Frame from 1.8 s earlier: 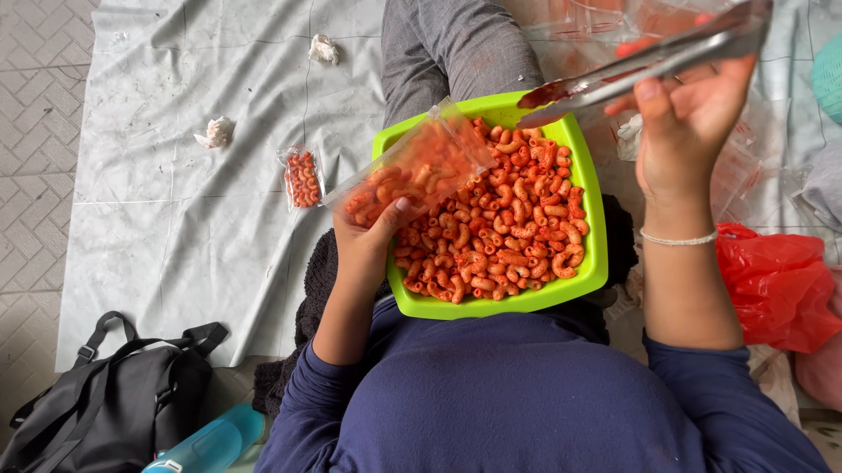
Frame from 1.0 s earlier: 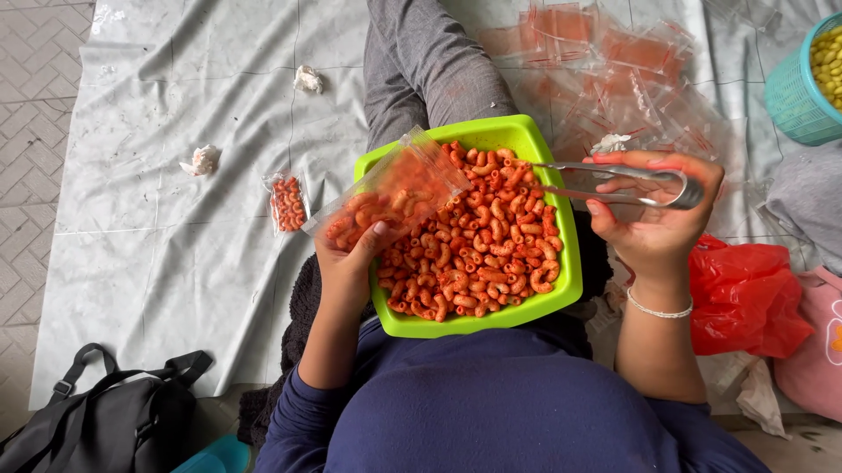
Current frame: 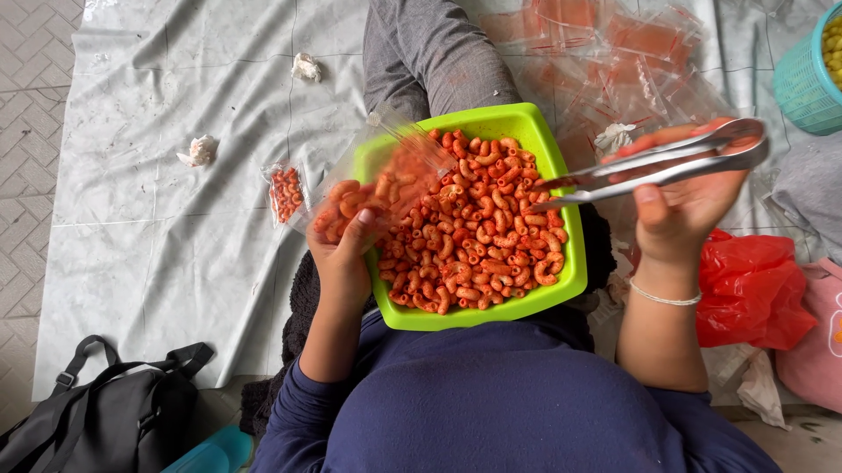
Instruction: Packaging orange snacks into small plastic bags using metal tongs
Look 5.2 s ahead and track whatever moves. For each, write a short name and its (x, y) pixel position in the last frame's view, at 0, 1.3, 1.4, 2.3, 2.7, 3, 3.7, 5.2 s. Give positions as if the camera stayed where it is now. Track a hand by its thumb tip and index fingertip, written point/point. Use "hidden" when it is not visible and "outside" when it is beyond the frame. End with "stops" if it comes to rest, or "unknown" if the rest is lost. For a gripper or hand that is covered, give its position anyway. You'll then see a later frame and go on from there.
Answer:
metal tongs: (658, 166) (695, 205) (672, 207) (670, 200) (554, 280) (591, 260) (638, 184) (607, 105)
clear plastic bag partly filled with orange snacks: (375, 181) (378, 182) (378, 182) (377, 181) (378, 178) (378, 178) (377, 179) (401, 191)
left hand: (368, 213)/(359, 189) (367, 216)/(366, 202) (368, 216)/(366, 199) (367, 217)/(363, 194) (366, 208)/(359, 193) (366, 216)/(367, 196) (367, 216)/(365, 191) (392, 222)/(395, 198)
right hand: (641, 180)/(705, 129) (664, 231)/(732, 178) (638, 233)/(695, 182) (654, 224)/(708, 168) (523, 309)/(562, 259) (582, 293)/(620, 240) (627, 183)/(685, 165) (602, 116)/(658, 65)

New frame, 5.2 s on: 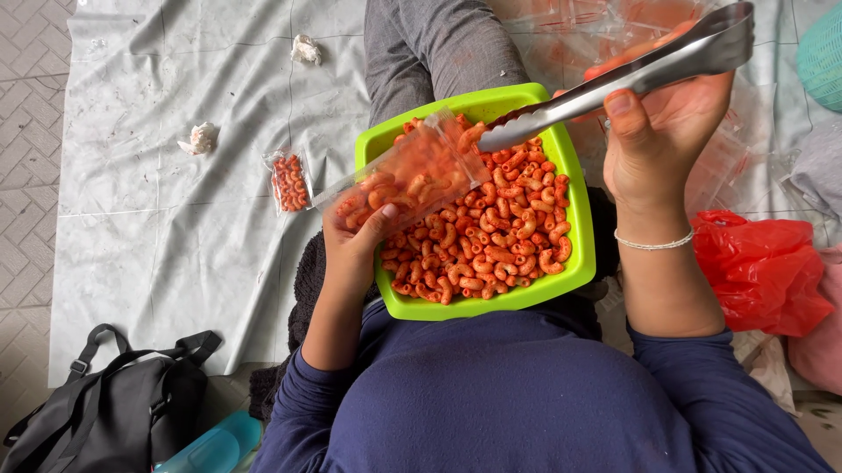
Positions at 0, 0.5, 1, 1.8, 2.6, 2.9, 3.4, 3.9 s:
metal tongs: (621, 81) (538, 90) (547, 86) (634, 151) (626, 122) (619, 63) (589, 72) (590, 83)
clear plastic bag partly filled with orange snacks: (403, 177) (407, 180) (401, 177) (385, 169) (384, 171) (407, 181) stops
left hand: (393, 210)/(397, 185) (400, 211)/(403, 190) (397, 209)/(396, 186) (376, 204)/(373, 174) (373, 205)/(372, 176) (397, 216)/(399, 197) stops
right hand: (615, 94)/(677, 37) (534, 103)/(573, 48) (548, 98)/(579, 46) (609, 168)/(664, 120) (610, 136)/(664, 87) (649, 52)/(676, 10) (609, 65)/(653, 12) (589, 87)/(623, 39)

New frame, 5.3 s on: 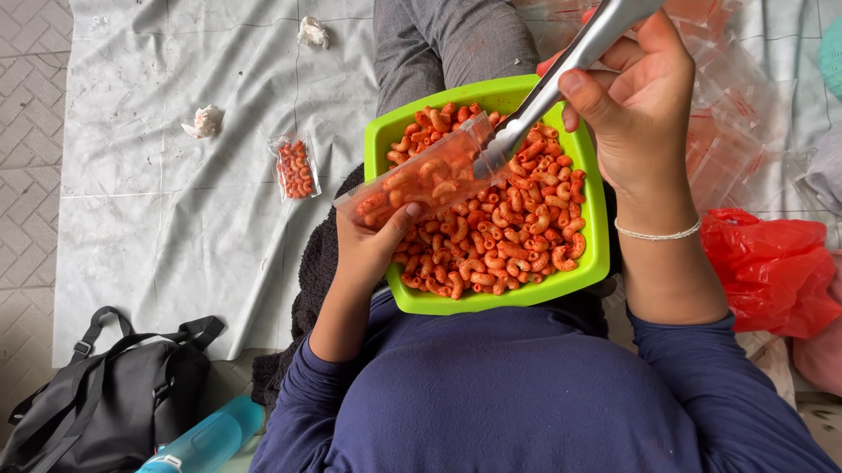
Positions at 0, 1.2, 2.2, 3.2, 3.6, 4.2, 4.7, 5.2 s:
metal tongs: (563, 74) (564, 64) (558, 72) (562, 71) (589, 66) (550, 67) (636, 55) (639, 109)
clear plastic bag partly filled with orange snacks: (421, 177) (423, 168) (423, 167) (423, 171) (421, 169) (420, 170) (415, 167) (411, 162)
left hand: (417, 207)/(413, 177) (415, 203)/(414, 193) (414, 204)/(414, 187) (413, 205)/(408, 178) (410, 205)/(410, 186) (410, 207)/(407, 173) (403, 204)/(403, 180) (400, 201)/(397, 172)
right hand: (562, 73)/(598, 30) (576, 68)/(600, 12) (566, 69)/(591, 20) (581, 58)/outside (609, 49)/outside (569, 53)/outside (665, 43)/outside (602, 140)/(654, 84)

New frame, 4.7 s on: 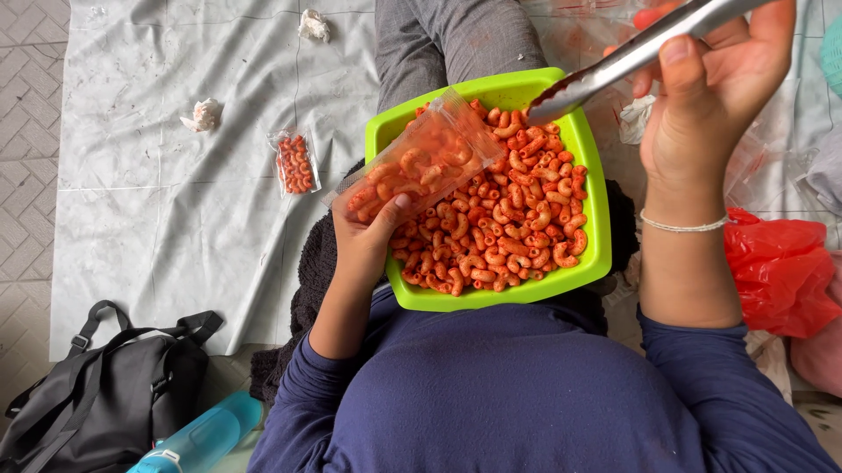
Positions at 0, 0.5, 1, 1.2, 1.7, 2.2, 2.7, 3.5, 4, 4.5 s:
metal tongs: (645, 50) (646, 105) (671, 92) (648, 96) (683, 83) (666, 92) (659, 99) (642, 49) (589, 79) (678, 84)
right hand: (675, 38)/outside (608, 136)/(662, 80) (632, 120)/(687, 62) (611, 118)/(662, 69) (646, 106)/(706, 59) (628, 116)/(683, 70) (623, 119)/(681, 73) (665, 46)/outside (590, 87)/(634, 41) (646, 111)/(719, 52)

